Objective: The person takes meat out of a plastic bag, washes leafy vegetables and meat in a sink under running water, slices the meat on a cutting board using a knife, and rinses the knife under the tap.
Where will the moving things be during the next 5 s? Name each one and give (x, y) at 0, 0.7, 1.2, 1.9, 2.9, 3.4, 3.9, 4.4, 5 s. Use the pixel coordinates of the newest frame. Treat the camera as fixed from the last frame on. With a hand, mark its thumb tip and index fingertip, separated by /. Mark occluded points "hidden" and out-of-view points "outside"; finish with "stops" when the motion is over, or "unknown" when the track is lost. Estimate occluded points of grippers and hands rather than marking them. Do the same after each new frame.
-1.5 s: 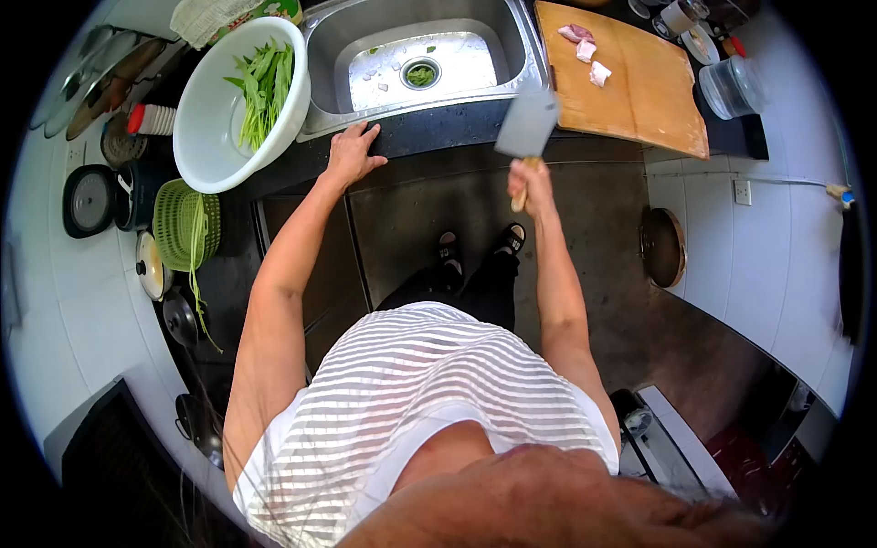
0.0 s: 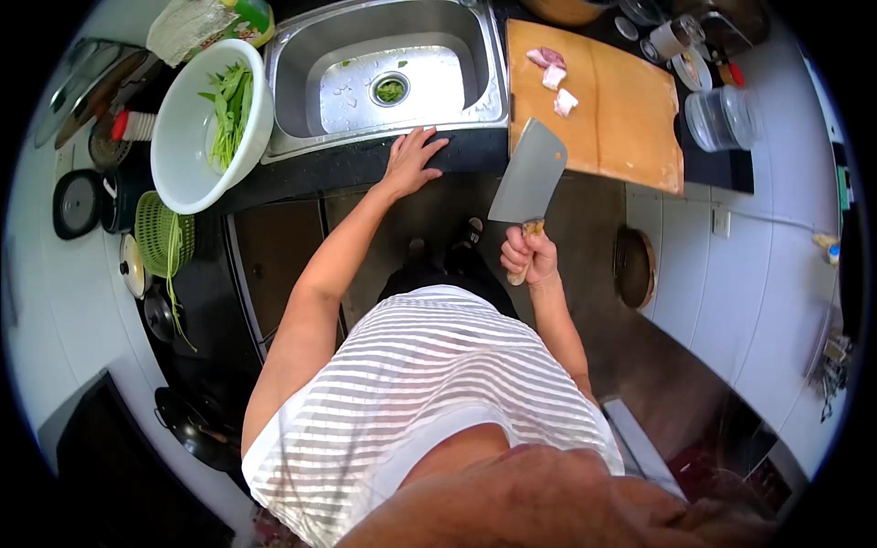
cleaver with wooden handle: (529, 185) (499, 115) (505, 97) (602, 166) (542, 111) (474, 68) (447, 47) (466, 38) (342, 6)
off-white dishcloth: (189, 27) (195, 25) (122, 34) (455, 166) (179, 44) (163, 27) stops
left hand: (438, 171)/(444, 139) (178, 22)/(155, 38) (121, 24)/(118, 26) (459, 182)/(462, 179) (126, 58)/(141, 36) (170, 11)/(167, 2) unknown
right hand: (534, 237)/(524, 228) (501, 155)/(503, 156) (496, 138)/(500, 143) (591, 205)/(592, 201) (538, 157)/(539, 153) (466, 113)/(467, 113) (439, 92)/(446, 90) (459, 81)/(464, 79) (349, 55)/(354, 47)

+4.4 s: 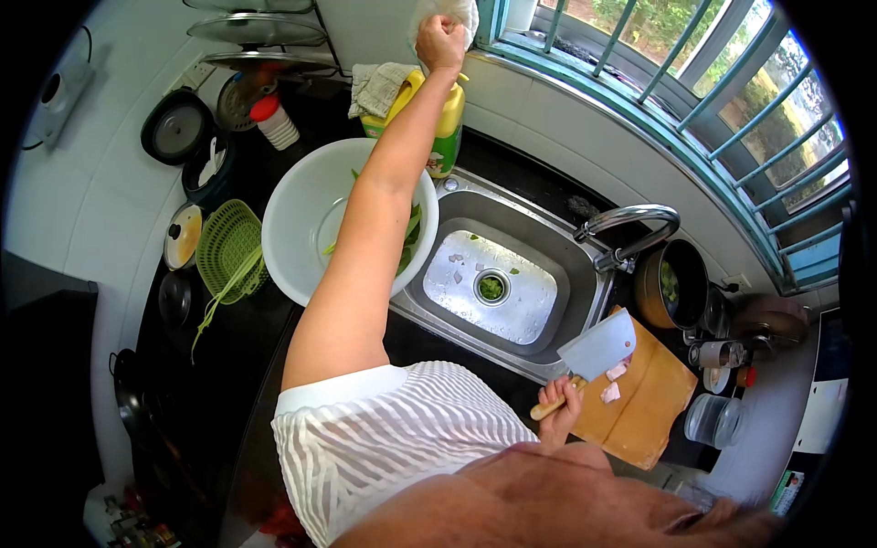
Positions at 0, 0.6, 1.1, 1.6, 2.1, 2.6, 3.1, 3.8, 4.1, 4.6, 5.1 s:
cleaver with wooden handle: (593, 352) (550, 287) (550, 290) (562, 301) (558, 310) (527, 301) (514, 278) (501, 273) (526, 269) (528, 274) (530, 284)
left hand: (458, 26)/(450, 25) (451, 23)/(447, 25) (457, 42)/(457, 42) (479, 119)/(486, 118) (506, 216)/(523, 206) (522, 313)/(525, 319) (512, 283)/(517, 290) (510, 279)/(518, 283) (518, 284)/(513, 276) (550, 311)/(550, 285) (490, 264)/(481, 240)
right hand: (568, 384)/(571, 380) (529, 343)/(534, 331) (532, 341)/(535, 333) (548, 349)/(547, 344) (544, 348)/(545, 329) (522, 344)/(526, 324) (632, 251)/(623, 255) (553, 292)/(562, 281) (530, 298)/(523, 297) (541, 304)/(531, 315) (542, 311)/(549, 307)

